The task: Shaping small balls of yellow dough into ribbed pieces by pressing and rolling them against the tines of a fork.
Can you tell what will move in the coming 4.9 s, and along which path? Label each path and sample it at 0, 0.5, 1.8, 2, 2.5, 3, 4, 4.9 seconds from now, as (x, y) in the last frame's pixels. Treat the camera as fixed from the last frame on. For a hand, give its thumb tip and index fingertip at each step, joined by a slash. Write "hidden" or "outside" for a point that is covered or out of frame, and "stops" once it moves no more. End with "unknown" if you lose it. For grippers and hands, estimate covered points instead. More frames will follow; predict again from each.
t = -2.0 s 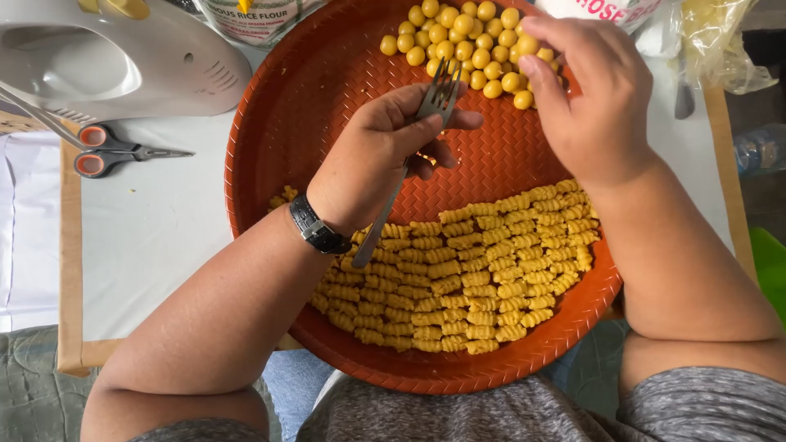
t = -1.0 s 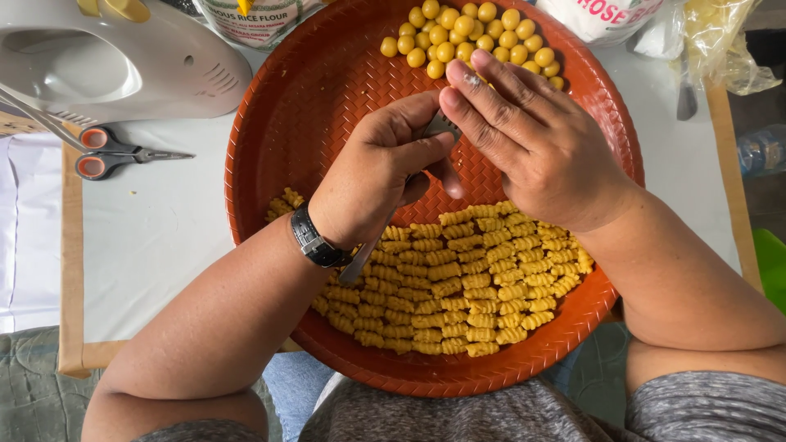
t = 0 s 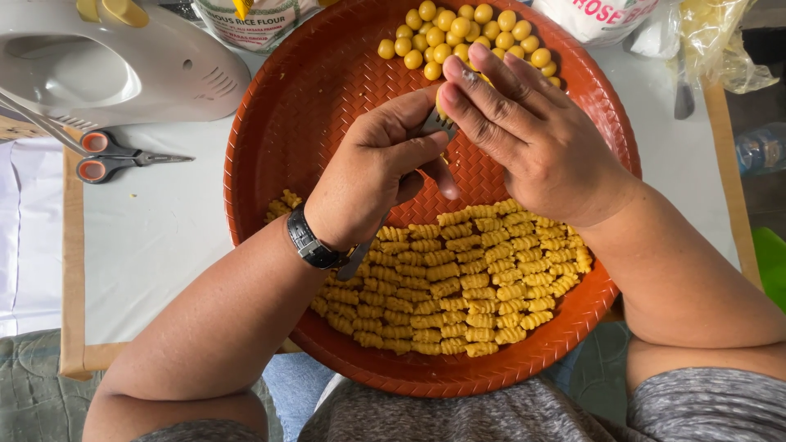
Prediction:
yellow dough piece: (445, 104) (445, 99) (454, 110) (452, 108) (452, 109) (457, 113) stops
left hand: (450, 138)/(478, 91) (450, 134)/(476, 96) (457, 133)/(483, 115) (457, 131)/(483, 96) (455, 137)/(484, 99) (460, 144)/(485, 117) (463, 146)/(490, 112) (462, 144)/(486, 122)
right hand: (508, 117)/(444, 96) (507, 118)/(439, 107) (513, 107)/(454, 89) (501, 114)/(464, 89) (505, 112)/(453, 90) (501, 114)/(462, 86) (513, 101)/(468, 80) (514, 97)/(462, 86)

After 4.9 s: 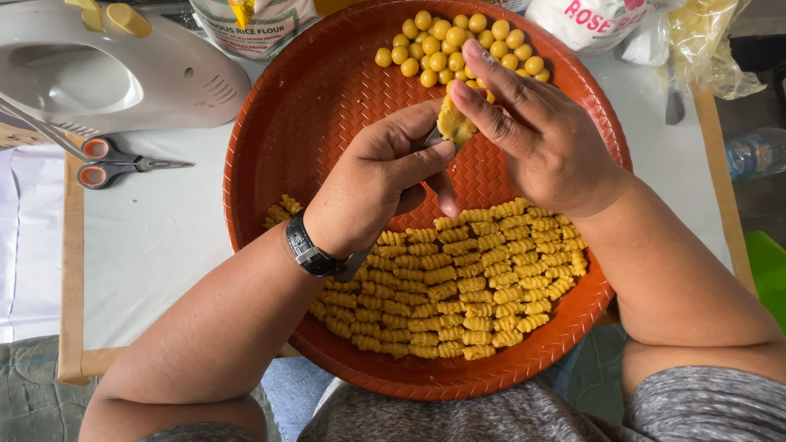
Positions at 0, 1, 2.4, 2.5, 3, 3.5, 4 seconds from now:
left hand: (457, 148)/(481, 127) (452, 146)/(475, 122) (458, 153)/(476, 126) (459, 157)/(481, 131) (459, 156)/(481, 117) (455, 154)/(480, 99) (447, 166)/(478, 99)
right hand: (508, 103)/(457, 92) (508, 113)/(447, 118) (503, 108)/(454, 103) (505, 105)/(458, 95) (504, 109)/(450, 97) (489, 126)/(437, 135) (478, 140)/(429, 138)

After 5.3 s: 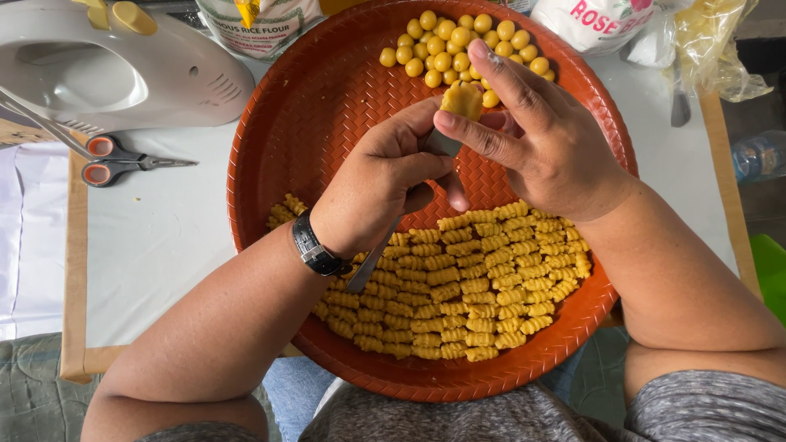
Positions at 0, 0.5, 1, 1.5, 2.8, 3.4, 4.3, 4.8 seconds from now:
metal fork: (410, 195) (410, 196) (411, 196) (424, 199) (424, 197) stops
yellow dough piece: (462, 104) (463, 105) (467, 104) (484, 130) (490, 123) (487, 119) (492, 118) (493, 116)
left hand: (451, 165)/(485, 112) (453, 167)/(487, 115) (454, 171)/(484, 129) (465, 188)/(505, 127) (477, 168)/(478, 154) (478, 171)/(486, 130) (477, 174)/(489, 134) (477, 174)/(491, 124)
right hand: (496, 117)/(443, 120) (497, 121)/(446, 124) (495, 122)/(454, 122) (469, 169)/(487, 118) (473, 154)/(498, 108) (473, 153)/(496, 116) (482, 145)/(499, 120) (480, 151)/(498, 112)

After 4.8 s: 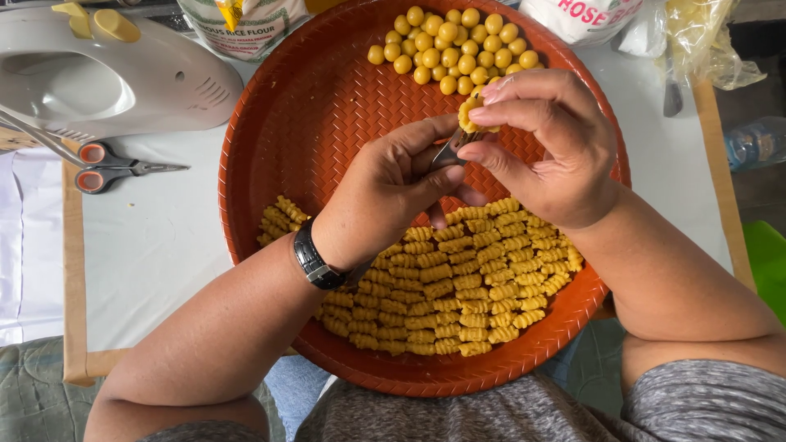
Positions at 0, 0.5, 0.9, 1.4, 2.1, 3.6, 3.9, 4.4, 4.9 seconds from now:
metal fork: (415, 194) (417, 195) (418, 195) (418, 196) (418, 196) (337, 129) (339, 129) stops
yellow dough piece: (476, 115) (482, 115) (479, 111) (481, 109) (483, 106) (394, 193) (405, 216) (411, 219) (416, 221)
left hand: (463, 174)/(477, 123) (464, 178)/(472, 115) (465, 179)/(475, 118) (466, 181)/(475, 109) (464, 182)/(473, 116) (356, 63)/(361, 8) (361, 66)/(359, 6) (363, 69)/(367, 13) (367, 69)/(373, 33)
right hand: (464, 152)/(481, 112) (472, 143)/(482, 92) (486, 122)/(487, 95) (491, 114)/(483, 91) (482, 119)/(481, 83) (404, 197)/(393, 182) (409, 219)/(402, 216) (415, 214)/(403, 217) (415, 197)/(402, 198)

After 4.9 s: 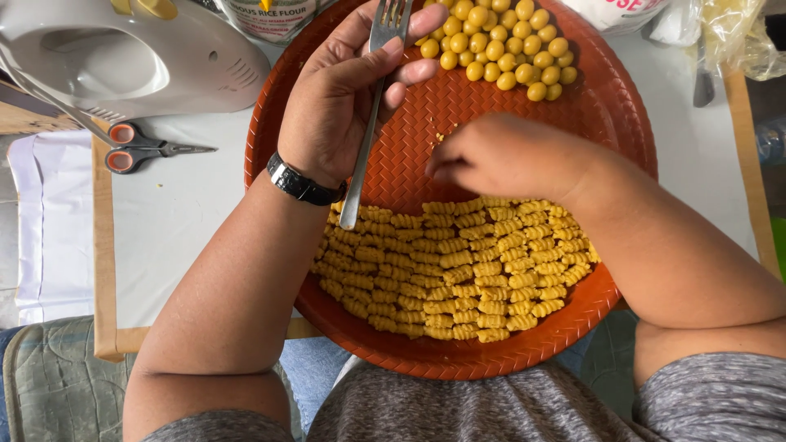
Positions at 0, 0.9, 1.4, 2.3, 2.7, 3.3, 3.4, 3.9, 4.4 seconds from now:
metal fork: (372, 113) (387, 120) (407, 143) (410, 161) (410, 159) stops
yellow dough piece: hidden (536, 86) (519, 79) (468, 59) (459, 55) (473, 61) stops
left hand: (401, 47)/(407, 11) (417, 70)/(432, 21) (448, 105)/(463, 56) (459, 107)/(472, 50) (461, 108)/(475, 50) (466, 115)/(480, 57) (464, 113)/(481, 56) (465, 111)/(480, 53) (464, 109)/(481, 63)
right hand: (438, 181)/(425, 184) (519, 82)/(532, 66) (540, 18)/(552, 26) (508, 69)/(462, 47) (513, 72)/(456, 51) (523, 59)/(474, 32) (521, 58)/(469, 34) (508, 70)/(452, 51) (508, 73)/(445, 61)

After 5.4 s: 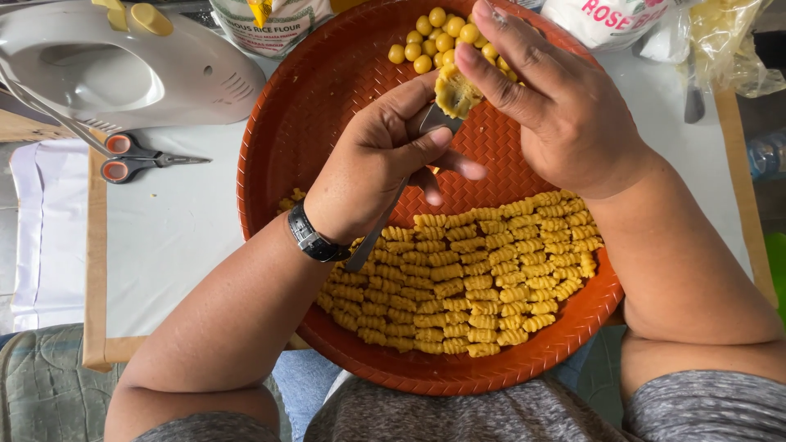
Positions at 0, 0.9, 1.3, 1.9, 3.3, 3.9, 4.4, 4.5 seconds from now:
metal fork: (407, 176) (412, 182) (411, 184) (409, 174) (408, 170) (426, 168) stops
yellow dough piece: (458, 91) (478, 114) (475, 118) (457, 87) (463, 78) (484, 107) (478, 96) (478, 95)
left hand: (455, 132)/(471, 75) (464, 157)/(486, 93) (464, 155)/(488, 99) (455, 128)/(468, 81) (455, 129)/(473, 86) (451, 147)/(484, 90) (454, 138)/(446, 72) (458, 143)/(453, 77)
right hand: (520, 70)/(461, 55) (520, 76)/(465, 74) (505, 93)/(463, 98) (498, 94)/(447, 86) (501, 99)/(443, 93) (484, 113)/(483, 20) (491, 91)/(489, 9) (475, 111)/(488, 12)

